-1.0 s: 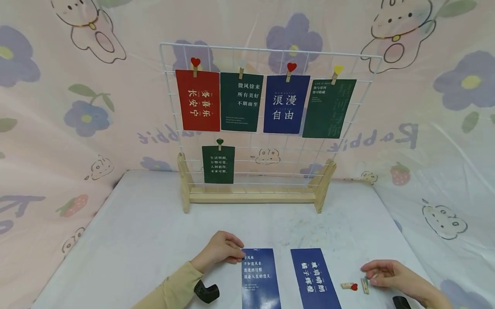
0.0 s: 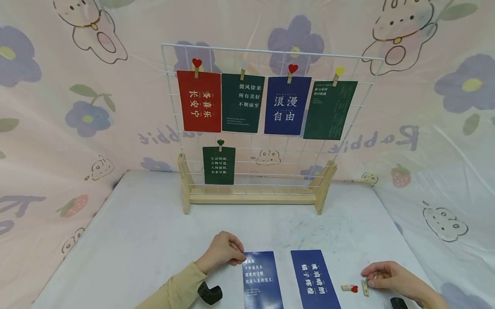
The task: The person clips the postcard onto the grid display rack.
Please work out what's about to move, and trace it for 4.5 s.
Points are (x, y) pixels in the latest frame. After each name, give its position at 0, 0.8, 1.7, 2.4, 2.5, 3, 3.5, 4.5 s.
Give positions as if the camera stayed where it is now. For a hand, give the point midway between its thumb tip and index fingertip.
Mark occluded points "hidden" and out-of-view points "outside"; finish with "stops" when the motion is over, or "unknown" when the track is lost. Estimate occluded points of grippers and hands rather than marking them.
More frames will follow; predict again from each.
blue postcard with small white text: (261, 282) (259, 272) (245, 247) (240, 237) (240, 237) (239, 235) (238, 229) (245, 211)
wooden clip with teal heart: (365, 288) (365, 286) (359, 276) (346, 243) (344, 241) (329, 228) (314, 218) (293, 196)
left hand: (246, 258) (244, 246) (226, 226) (220, 216) (220, 215) (221, 211) (223, 205) (231, 189)
right hand: (371, 283) (370, 282) (369, 275) (355, 243) (352, 240) (338, 227) (321, 216) (298, 192)

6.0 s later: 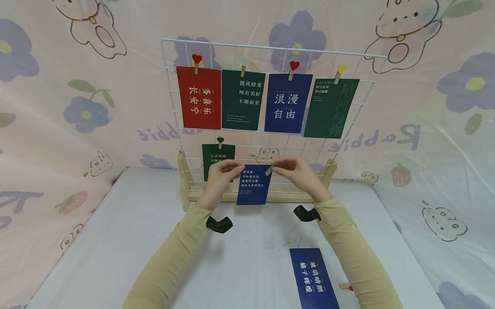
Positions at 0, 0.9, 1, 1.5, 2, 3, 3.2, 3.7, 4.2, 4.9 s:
blue postcard with small white text: (254, 185) (254, 171) (254, 169) (254, 167) stops
wooden clip with teal heart: (269, 172) (267, 152) (266, 150) (265, 145) (263, 144) (258, 146) stops
left hand: (244, 165) (242, 151) (243, 150) (243, 148) (244, 147) (244, 147) (244, 147) (242, 149) (240, 151) (247, 169)
right hand: (275, 168) (273, 147) (273, 145) (271, 140) (268, 140) (263, 142) (262, 141) (268, 142) (273, 153) (285, 169)

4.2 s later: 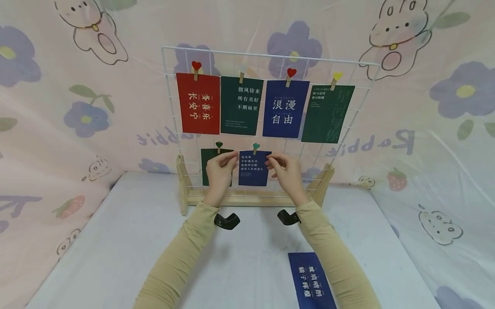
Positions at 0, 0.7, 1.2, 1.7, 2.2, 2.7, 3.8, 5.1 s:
blue postcard with large sideways characters: (312, 282) (312, 282) (312, 282) (312, 282) (312, 282) (312, 282) (312, 282) (293, 263)
left hand: (239, 155) (246, 173) (266, 205) (271, 221) (283, 242) (292, 251) (293, 260) (274, 246)
right hand: (271, 158) (283, 173) (302, 190) (318, 208) (334, 229) (347, 245) (356, 270) (351, 288)

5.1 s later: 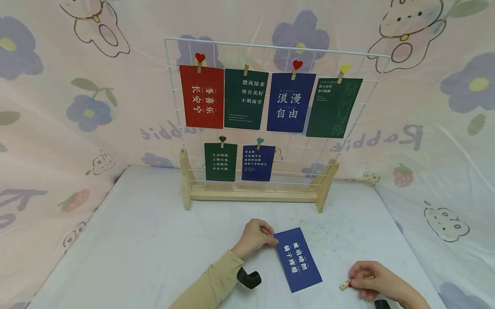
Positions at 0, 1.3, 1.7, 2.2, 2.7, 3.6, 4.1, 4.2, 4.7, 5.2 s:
blue postcard with large sideways characters: (297, 258) (274, 246) (270, 242) (267, 236) (265, 224) (271, 207) (277, 194) (278, 191) (282, 183) (285, 176)
wooden clip with red heart: (346, 284) (333, 259) (325, 247) (313, 230) (310, 214) (304, 188) (303, 172) (302, 170) (303, 162) (301, 158)
left hand: (278, 241) (259, 226) (257, 221) (254, 214) (255, 204) (262, 189) (267, 177) (268, 175) (273, 167) (277, 160)
right hand: (354, 284) (342, 259) (333, 246) (320, 230) (315, 213) (309, 187) (309, 170) (309, 167) (310, 159) (309, 156)

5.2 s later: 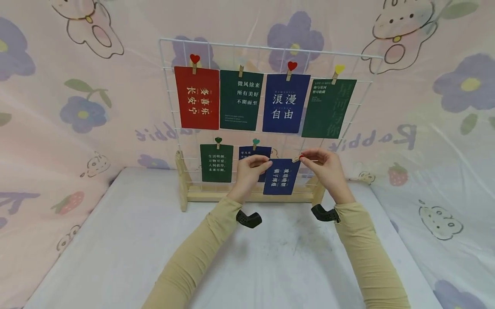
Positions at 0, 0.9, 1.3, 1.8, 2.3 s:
blue postcard with large sideways characters: (281, 177) (286, 169) stops
wooden clip with red heart: (297, 159) (301, 149) (299, 149) (297, 148) (293, 148)
left hand: (273, 161) (279, 153) stops
right hand: (305, 156) (309, 146) (307, 147) (304, 146) (299, 144)

